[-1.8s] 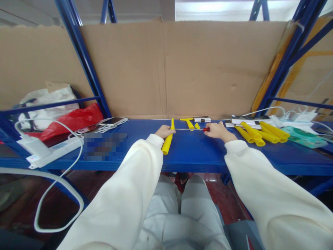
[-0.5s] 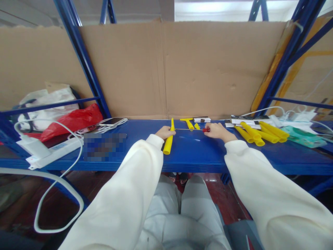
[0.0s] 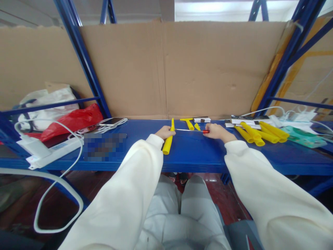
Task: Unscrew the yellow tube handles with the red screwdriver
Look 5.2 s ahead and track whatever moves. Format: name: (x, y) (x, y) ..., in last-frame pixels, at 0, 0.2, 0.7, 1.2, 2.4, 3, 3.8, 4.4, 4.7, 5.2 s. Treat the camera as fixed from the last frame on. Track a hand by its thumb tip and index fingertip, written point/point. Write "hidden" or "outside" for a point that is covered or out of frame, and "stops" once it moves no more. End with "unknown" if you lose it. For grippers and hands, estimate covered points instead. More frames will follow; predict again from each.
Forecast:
right hand: (205, 133)/(205, 131) (205, 133)/(205, 133) (205, 133)/(205, 132) (206, 132)/(205, 132) (206, 133)/(205, 132) (207, 133)/(206, 131) (209, 135)/(208, 132) (200, 136)/(197, 134) (179, 135)/(180, 134) (175, 134)/(176, 134)

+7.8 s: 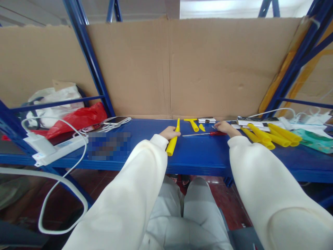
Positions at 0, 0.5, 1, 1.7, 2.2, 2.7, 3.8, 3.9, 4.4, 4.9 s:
yellow T-shaped tube handle: (174, 139) (174, 139) (174, 135) (202, 128) (187, 127) (169, 130) (172, 134) stops
left hand: (180, 135)/(180, 134) (180, 136)/(180, 134) (181, 130)/(181, 130) (208, 122)/(208, 123) (191, 119)/(193, 119) (173, 123)/(172, 116) (178, 130)/(177, 123) (178, 130)/(177, 122) (178, 130)/(177, 122) (175, 129)/(173, 121)

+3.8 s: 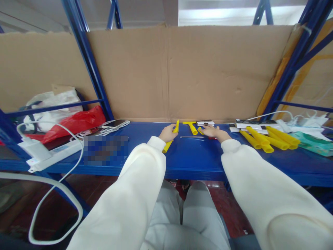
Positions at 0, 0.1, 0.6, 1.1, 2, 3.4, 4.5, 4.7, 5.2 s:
red-handled screwdriver: (204, 138) (204, 138) (204, 138) (207, 137) (203, 128) stops
right hand: (199, 128)/(200, 126) (199, 129)/(199, 128) (200, 129)/(200, 128) (207, 139)/(210, 139) (206, 131)/(206, 130) stops

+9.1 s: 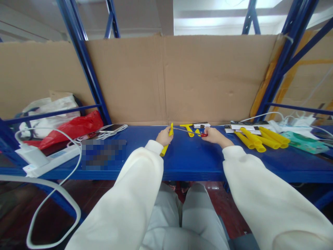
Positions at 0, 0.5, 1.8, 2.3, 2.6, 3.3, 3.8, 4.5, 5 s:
red-handled screwdriver: (200, 134) (200, 134) (202, 133) (201, 139) (198, 142) stops
right hand: (203, 138)/(203, 136) (204, 137)/(203, 136) (205, 136)/(205, 135) (205, 141)/(203, 139) (200, 143)/(196, 141) (177, 129)/(177, 130) (178, 130)/(180, 130) (200, 127)/(198, 127) (211, 132)/(210, 133)

